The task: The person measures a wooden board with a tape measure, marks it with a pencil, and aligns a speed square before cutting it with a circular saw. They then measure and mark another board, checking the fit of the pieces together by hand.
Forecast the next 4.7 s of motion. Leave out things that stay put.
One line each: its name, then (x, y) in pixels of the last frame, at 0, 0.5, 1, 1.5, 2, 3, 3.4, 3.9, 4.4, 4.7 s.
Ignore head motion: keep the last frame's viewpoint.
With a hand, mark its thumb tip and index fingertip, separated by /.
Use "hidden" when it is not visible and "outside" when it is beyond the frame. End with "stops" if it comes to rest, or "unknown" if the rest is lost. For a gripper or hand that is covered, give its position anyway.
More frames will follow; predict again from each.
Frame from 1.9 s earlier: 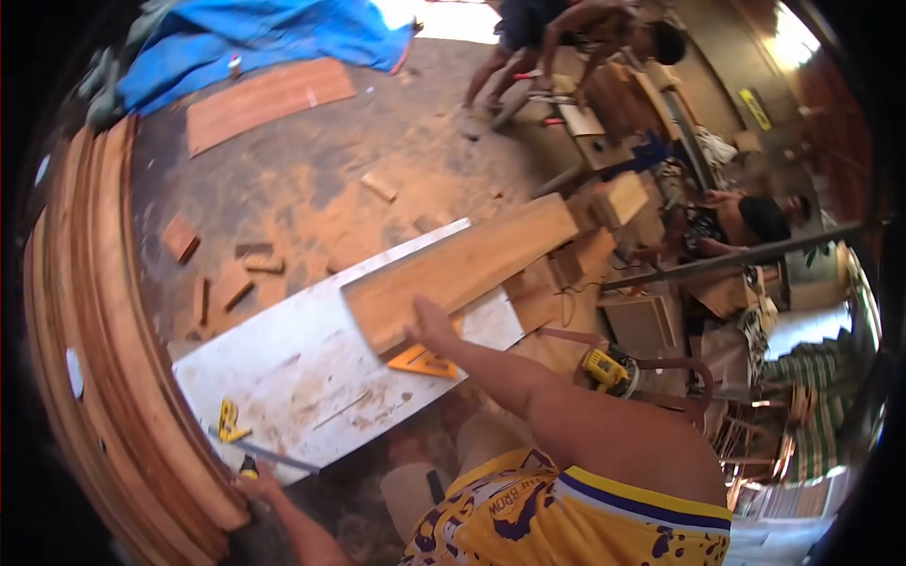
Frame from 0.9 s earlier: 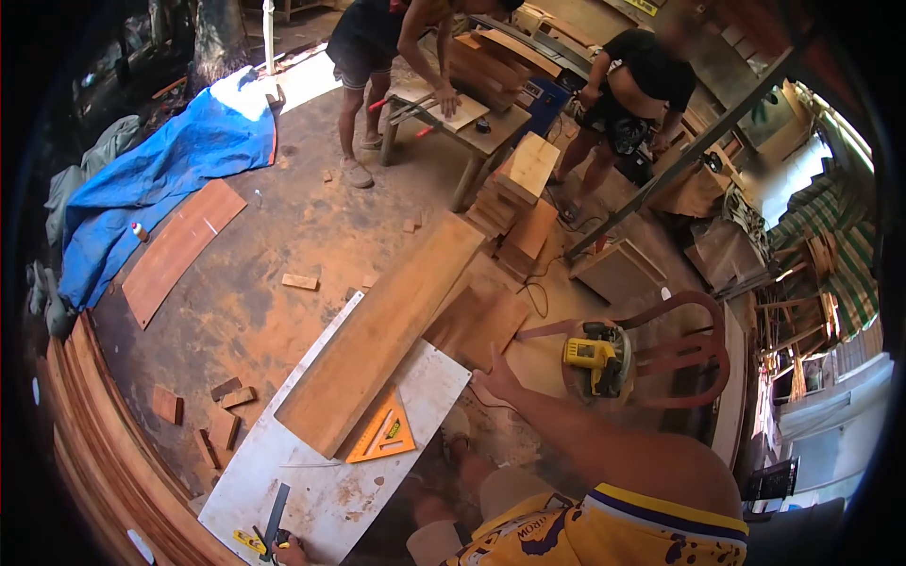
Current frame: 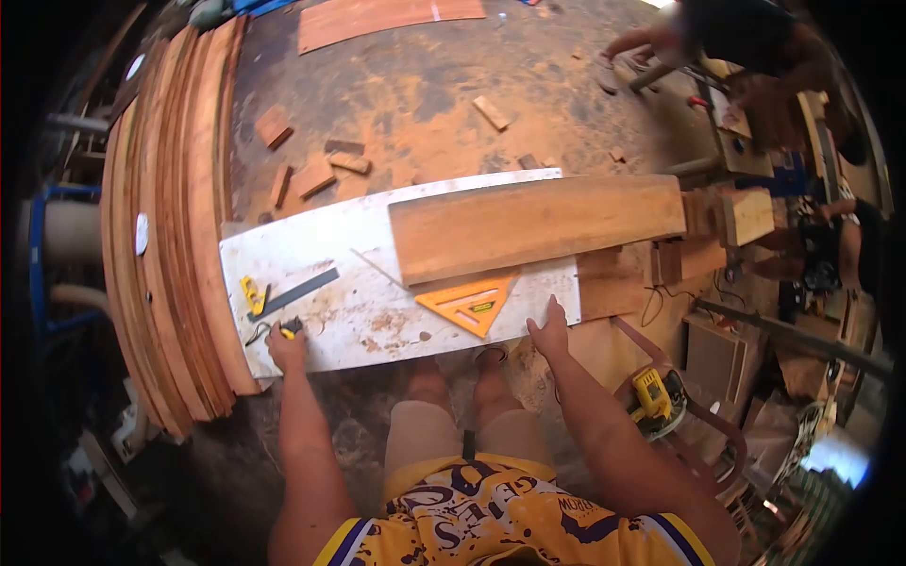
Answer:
orange speed square: (471, 304) (471, 304) (475, 306) (522, 300) (508, 226) (515, 226) (518, 229) (529, 233) hidden hidden
yellow circular saw: (655, 398) (655, 398) (655, 398) (655, 398) (655, 398) (662, 397) (611, 347) (588, 308) (581, 289) (574, 289)
left hand: (300, 334)/(277, 322) (327, 312)/(313, 286) (458, 319)/(465, 284) (518, 336)/(541, 297) (520, 268)/(529, 233) (516, 270)/(531, 221) (511, 268)/(522, 220) (513, 267)/(520, 220) unknown
right hand: (528, 321)/(557, 294) (487, 300)/(512, 298) (489, 309)/(487, 311) (559, 304)/(549, 303) (613, 402)/(610, 400) (662, 408)/(661, 408) (627, 377)/(626, 372) (602, 343)/(606, 336) (598, 325)/(600, 316) (592, 329)/(592, 318)

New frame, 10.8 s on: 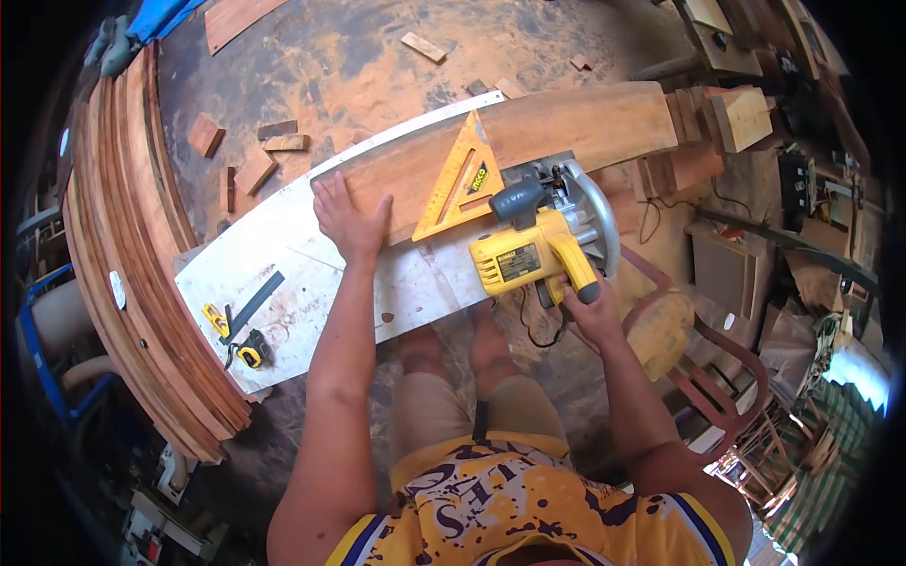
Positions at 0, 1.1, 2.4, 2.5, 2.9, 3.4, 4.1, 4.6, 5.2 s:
orange speed square: (466, 181) hidden (480, 164) (478, 168) (474, 173) stops
right hand: (567, 290)/(568, 273) (565, 286)/(568, 268) (565, 304)/(574, 261) (570, 293)/(578, 257) (566, 287)/(570, 264) (566, 287)/(569, 264) (567, 288)/(577, 246) stops

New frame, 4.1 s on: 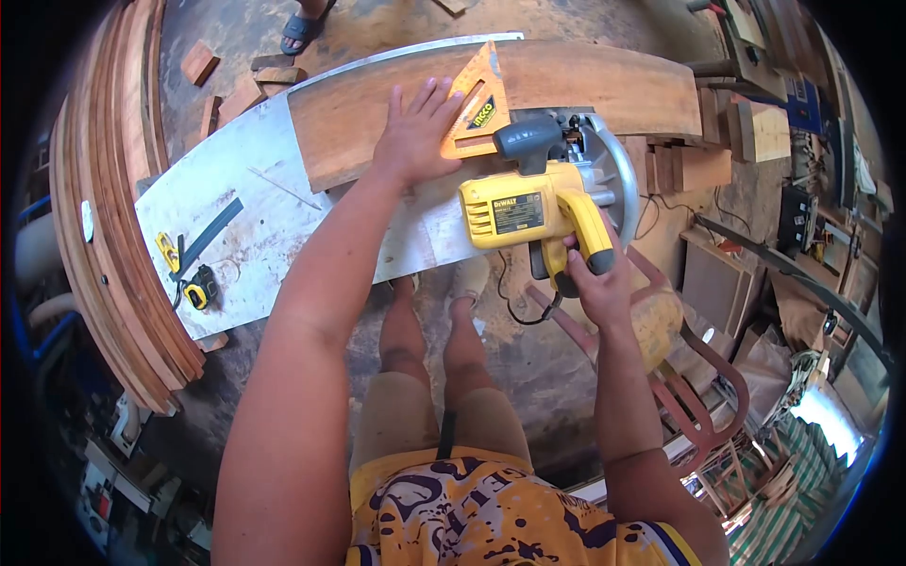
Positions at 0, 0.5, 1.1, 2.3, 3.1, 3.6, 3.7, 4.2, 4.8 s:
orange speed square: (478, 110) (479, 111) (478, 111) (475, 111) (478, 120) (478, 126) (477, 126) (476, 136) (478, 139)
left hand: (456, 158)/(459, 93) (457, 157)/(462, 95) (456, 156)/(461, 96) (455, 153)/(459, 95) (461, 163)/(461, 105) (464, 168)/(460, 112) (463, 168)/(460, 113) (466, 178)/(460, 121) (465, 184)/(458, 127)

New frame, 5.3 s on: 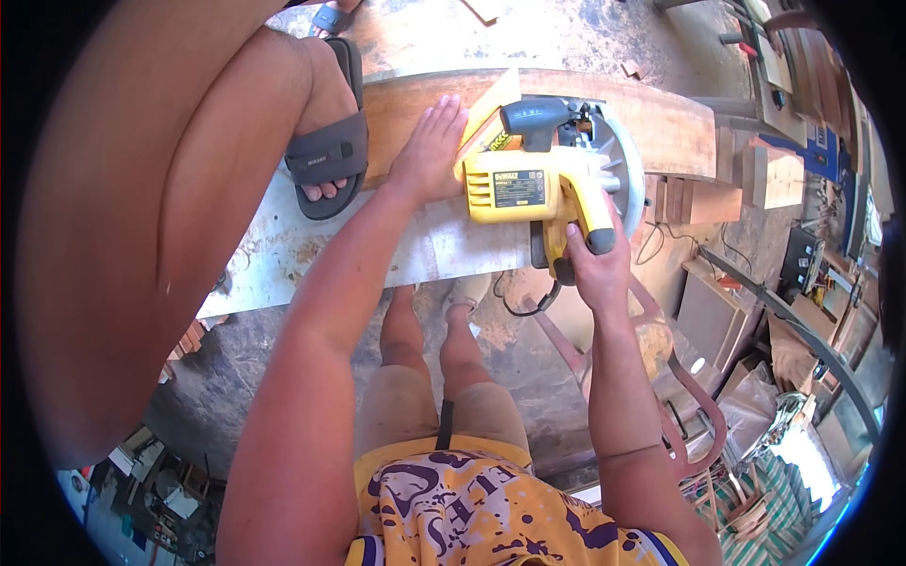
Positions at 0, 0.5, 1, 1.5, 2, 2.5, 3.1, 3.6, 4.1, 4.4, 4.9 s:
orange speed square: (490, 123) (490, 128) (490, 135) (487, 143) (489, 146) (497, 222) (503, 198) (500, 188) (493, 179) (507, 194) (506, 340)
yellow circular saw: hidden hidden hidden (551, 170) (550, 167) (549, 160) (546, 97) (612, 114) (664, 342) (633, 387) (626, 380)
left hand: (471, 168)/(465, 108) (469, 178)/(465, 119) (472, 189)/(467, 130) (472, 209)/(467, 144) (473, 218)/(463, 149) (474, 238)/(468, 170) (479, 231)/(474, 163) (475, 227)/(476, 161) (467, 223)/(473, 160) (460, 237)/(495, 196) (471, 372)/(490, 336)

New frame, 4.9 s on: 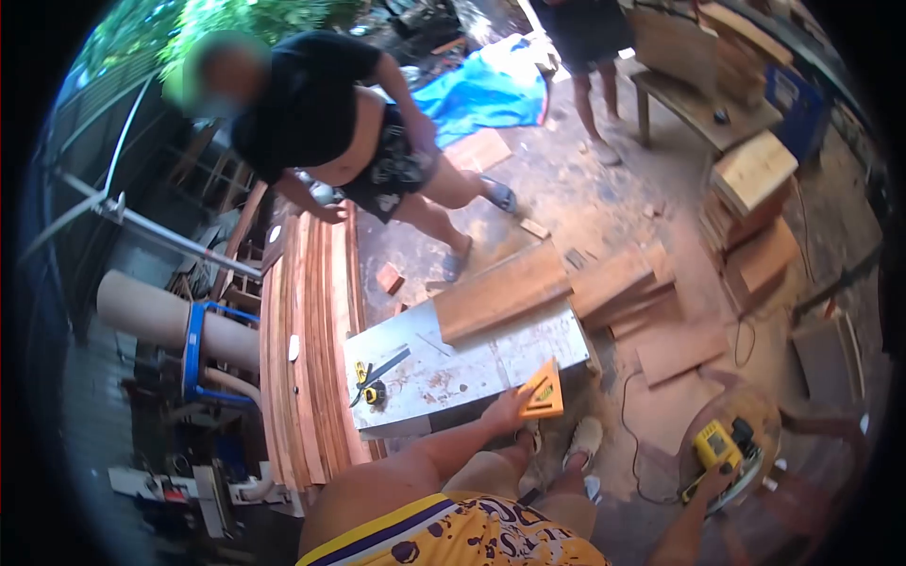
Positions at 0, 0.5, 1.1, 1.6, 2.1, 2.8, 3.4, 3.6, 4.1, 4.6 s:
orange speed square: (542, 392) (486, 392) (509, 372) (523, 353) (524, 362) (523, 345) (404, 411) (384, 452) (382, 480) (372, 493)
short reddish wooden offcut: (610, 282) (610, 282) (610, 282) (610, 282) (613, 245) (595, 239) hidden hidden hidden (408, 509)
left hand: (520, 417)/(530, 389) (476, 423)/(475, 393) (484, 395)/(497, 367) (509, 375)/(513, 342) (517, 377)/(514, 348) (503, 369)/(507, 337) (393, 437)/(394, 409) (386, 474)/(383, 459) (383, 500)/(380, 492) (367, 503)/(362, 496)
right hand: (722, 463)/(741, 460) (717, 462)/(729, 468) (711, 456)/(732, 465) (639, 321)/(650, 319) (626, 253)/(640, 253) (615, 279)/(628, 266) (598, 454)/(629, 435) (584, 474)/(614, 457) (598, 502)/(619, 486) (482, 515)/(494, 492)

